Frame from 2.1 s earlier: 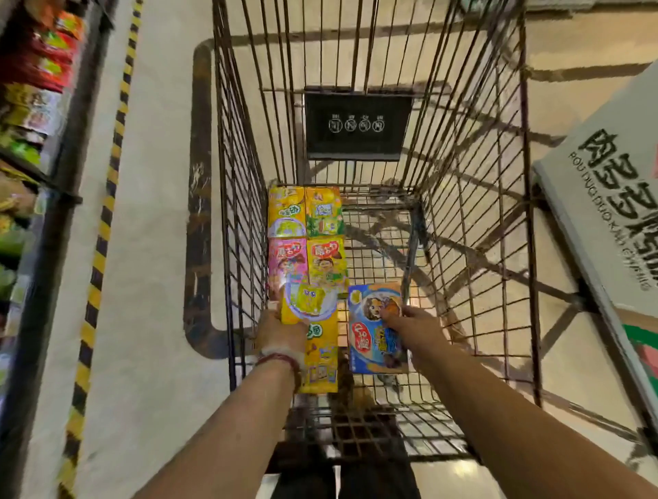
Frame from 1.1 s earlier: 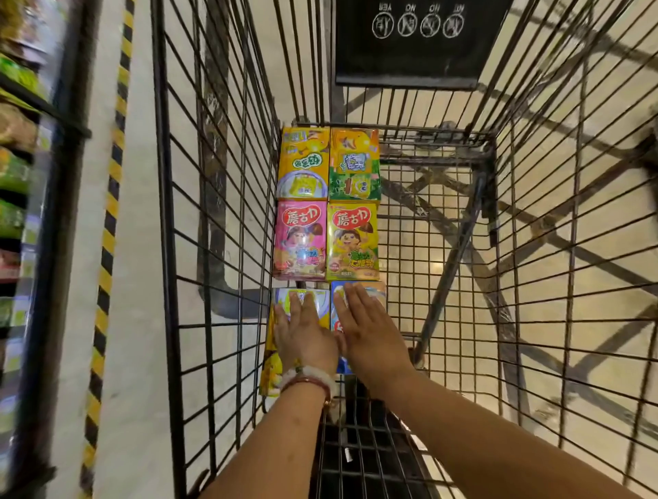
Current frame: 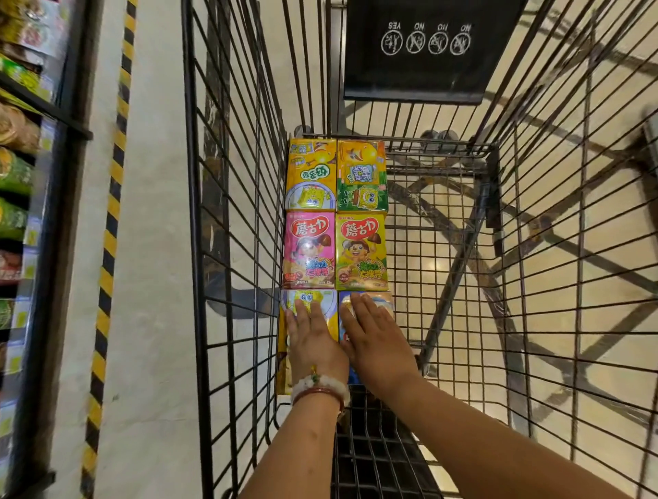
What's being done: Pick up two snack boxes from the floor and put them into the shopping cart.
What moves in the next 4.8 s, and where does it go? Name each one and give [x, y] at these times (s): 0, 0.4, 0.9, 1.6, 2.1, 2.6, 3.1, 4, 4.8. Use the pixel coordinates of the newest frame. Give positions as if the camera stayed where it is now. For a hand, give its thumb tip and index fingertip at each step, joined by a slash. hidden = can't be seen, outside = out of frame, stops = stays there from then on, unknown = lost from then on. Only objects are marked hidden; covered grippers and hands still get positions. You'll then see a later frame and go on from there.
yellow SpongeBob snack box: [293, 340] [315, 371] [315, 371] [315, 371] hidden hidden hidden hidden hidden
blue chocolate snack box: [355, 329] [374, 345] stops
left hand: [326, 326]/[307, 288] [361, 196]/[345, 138] unknown
right hand: [344, 337]/[347, 317] [343, 242]/[332, 177] unknown

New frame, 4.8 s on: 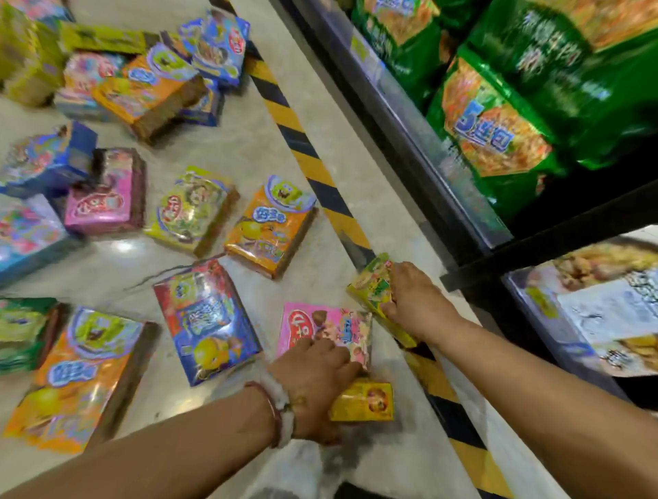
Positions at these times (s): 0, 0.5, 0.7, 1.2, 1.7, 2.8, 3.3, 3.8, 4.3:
yellow SpongeBob snack box: [358, 401] [309, 340] [263, 290] hidden hidden hidden hidden hidden hidden
yellow-green chocolate snack box: [378, 296] [394, 291] [394, 296] hidden hidden hidden hidden hidden hidden
left hand: [341, 448]/[347, 385] [315, 340]/[321, 312] [260, 288]/[269, 270] unknown
right hand: [382, 300]/[396, 261] [385, 285]/[406, 271] [391, 284]/[396, 266] unknown

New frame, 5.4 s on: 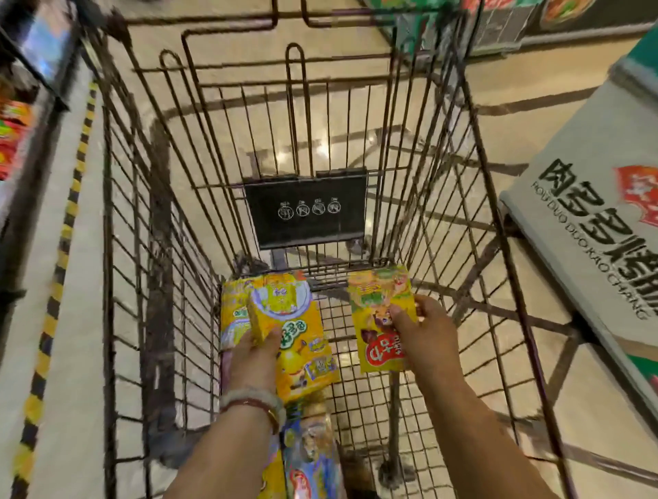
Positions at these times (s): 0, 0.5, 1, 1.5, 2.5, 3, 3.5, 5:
yellow SpongeBob snack box: [292, 334] [326, 306] [335, 307] [328, 296] [335, 317] [335, 317] hidden hidden
yellow-green chocolate snack box: [383, 319] [364, 300] [370, 302] [362, 288] [381, 311] [381, 311] hidden hidden
left hand: [286, 312]/[279, 315] [315, 296]/[300, 292] [338, 312]/[332, 303] [344, 310]/[333, 282] unknown
right hand: [393, 299]/[399, 294] [378, 291]/[387, 288] [367, 313]/[374, 308] [356, 293]/[362, 273] unknown

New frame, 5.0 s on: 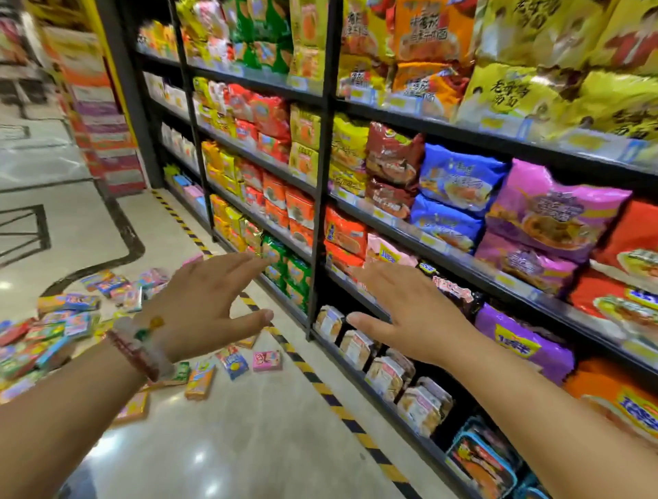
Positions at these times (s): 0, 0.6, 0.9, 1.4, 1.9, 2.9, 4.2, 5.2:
blue and red SpongeBob snack box: [232, 361] [232, 361] [232, 361] [232, 361] [232, 361] [205, 275] [186, 202] outside
pink chocolate snack box: [267, 360] [267, 360] [267, 360] [267, 360] [263, 360] [237, 276] [236, 201] outside
left hand: [268, 305]/[267, 253] [179, 224]/[176, 204] [197, 216]/[195, 199] [219, 309]/[217, 299] [233, 363]/[246, 352] [207, 268]/[207, 270] [183, 187]/[200, 195] outside
right hand: [348, 310]/[340, 257] [232, 213]/[236, 200] [236, 209]/[236, 203] [245, 305]/[248, 298] [262, 356]/[260, 348] [237, 274]/[239, 272] [236, 196]/[245, 198] outside

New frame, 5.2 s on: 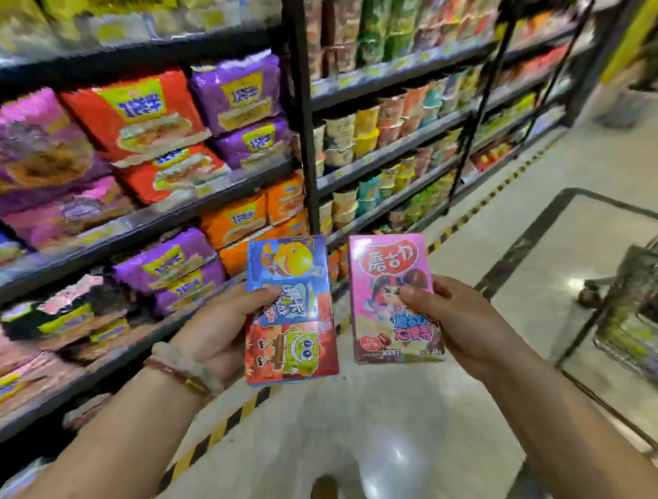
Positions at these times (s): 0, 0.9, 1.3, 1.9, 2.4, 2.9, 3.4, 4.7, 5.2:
blue and red SpongeBob snack box: [290, 309] [655, 249] outside outside outside outside outside outside outside
pink chocolate snack box: [395, 298] outside outside outside outside outside outside outside outside
left hand: [288, 289]/[306, 280] [655, 235]/outside outside outside outside outside outside outside outside
right hand: [406, 292]/[397, 286] outside outside outside outside outside outside outside outside

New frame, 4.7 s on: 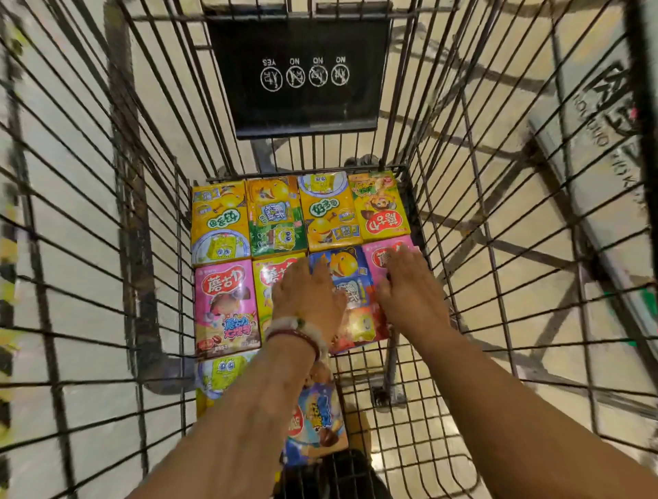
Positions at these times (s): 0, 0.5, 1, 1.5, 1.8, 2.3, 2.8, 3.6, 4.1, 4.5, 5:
blue and red SpongeBob snack box: [350, 298] [351, 394] [351, 394] hidden hidden hidden hidden hidden hidden hidden hidden

